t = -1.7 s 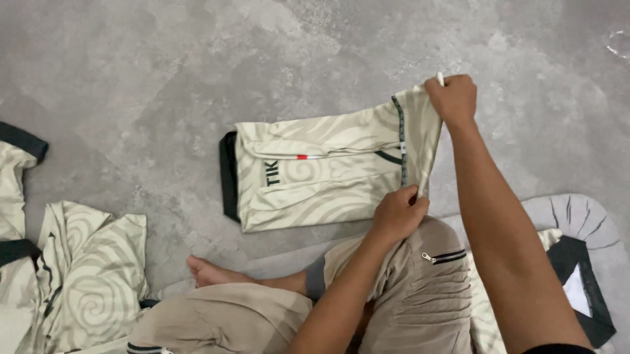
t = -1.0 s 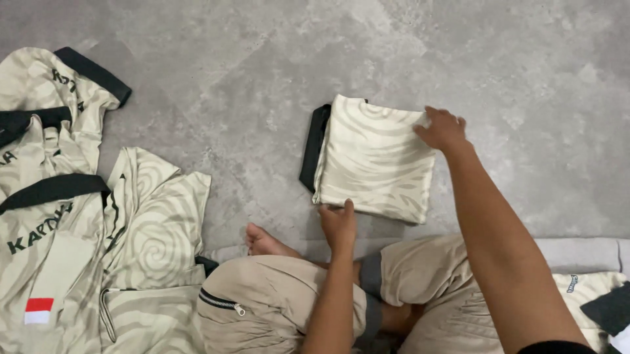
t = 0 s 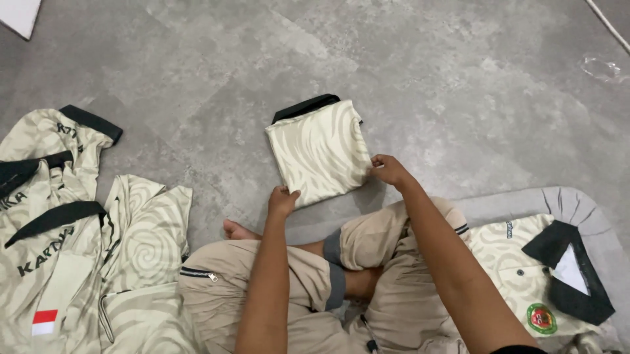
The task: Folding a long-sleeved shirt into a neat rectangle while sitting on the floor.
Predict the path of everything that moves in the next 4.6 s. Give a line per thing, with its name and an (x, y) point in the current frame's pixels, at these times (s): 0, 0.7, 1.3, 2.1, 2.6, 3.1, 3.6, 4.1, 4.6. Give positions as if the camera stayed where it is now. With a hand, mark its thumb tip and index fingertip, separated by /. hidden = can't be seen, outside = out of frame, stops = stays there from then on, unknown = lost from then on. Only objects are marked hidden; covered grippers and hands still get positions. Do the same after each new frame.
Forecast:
cream patterned polo shirt with black collar: (319, 151) (322, 171) (319, 164) (323, 163) (322, 167) (322, 161) (317, 157) (317, 154) (313, 161)
left hand: (298, 192)/(286, 190) (290, 206)/(277, 204) (280, 143)/(269, 142) (279, 139)/(266, 137) (278, 150)/(271, 153) (281, 152)/(276, 153) (281, 190)/(274, 192) (280, 197)/(262, 187) (336, 129)/(327, 129)
right hand: (368, 171)/(369, 165) (379, 187)/(384, 188) (348, 133)/(357, 127) (356, 129)/(358, 127) (352, 137)/(361, 127) (354, 142)/(358, 134) (358, 172)/(367, 171) (364, 179)/(372, 171) (347, 144)/(358, 142)

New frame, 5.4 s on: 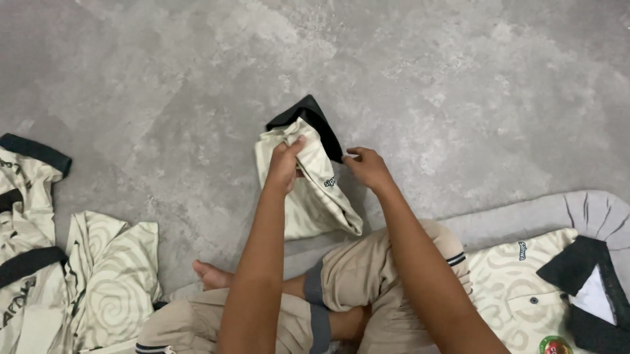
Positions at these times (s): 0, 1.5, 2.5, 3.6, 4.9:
cream patterned polo shirt with black collar: (310, 177) (313, 199) (313, 192) (306, 188) (306, 179)
left hand: (303, 135)/(302, 140) (262, 211)/(256, 212) (272, 133)/(262, 125) (256, 137)/(236, 125) (274, 230)/(262, 223)
right hand: (347, 160)/(350, 153) (364, 187)/(370, 174) (319, 122)/(318, 106) (302, 119)/(329, 100) (369, 212)/(376, 201)

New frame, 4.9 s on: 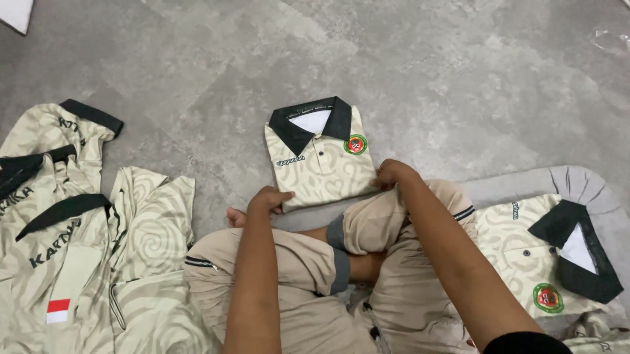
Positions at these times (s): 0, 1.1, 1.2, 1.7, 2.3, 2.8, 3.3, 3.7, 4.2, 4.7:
cream patterned polo shirt with black collar: (321, 155) (323, 163) (324, 162) (324, 165) (311, 156) (313, 162) (307, 157) (312, 159) (318, 165) (324, 173)
left hand: (292, 196)/(280, 196) (299, 201)/(291, 183) (309, 208)/(303, 192) (317, 216)/(307, 203) (299, 189)/(290, 188) (273, 143)/(261, 152) (277, 145)/(268, 157) (282, 146)/(267, 143) (292, 153)/(273, 145) (296, 162)/(282, 170)
right hand: (374, 185)/(380, 179) (365, 196)/(362, 176) (364, 200)/(364, 187) (352, 200)/(355, 188) (344, 179)/(347, 174) (337, 138)/(348, 135) (326, 134)/(337, 141) (332, 138)/(340, 136) (341, 147)/(344, 144) (345, 159)/(362, 167)

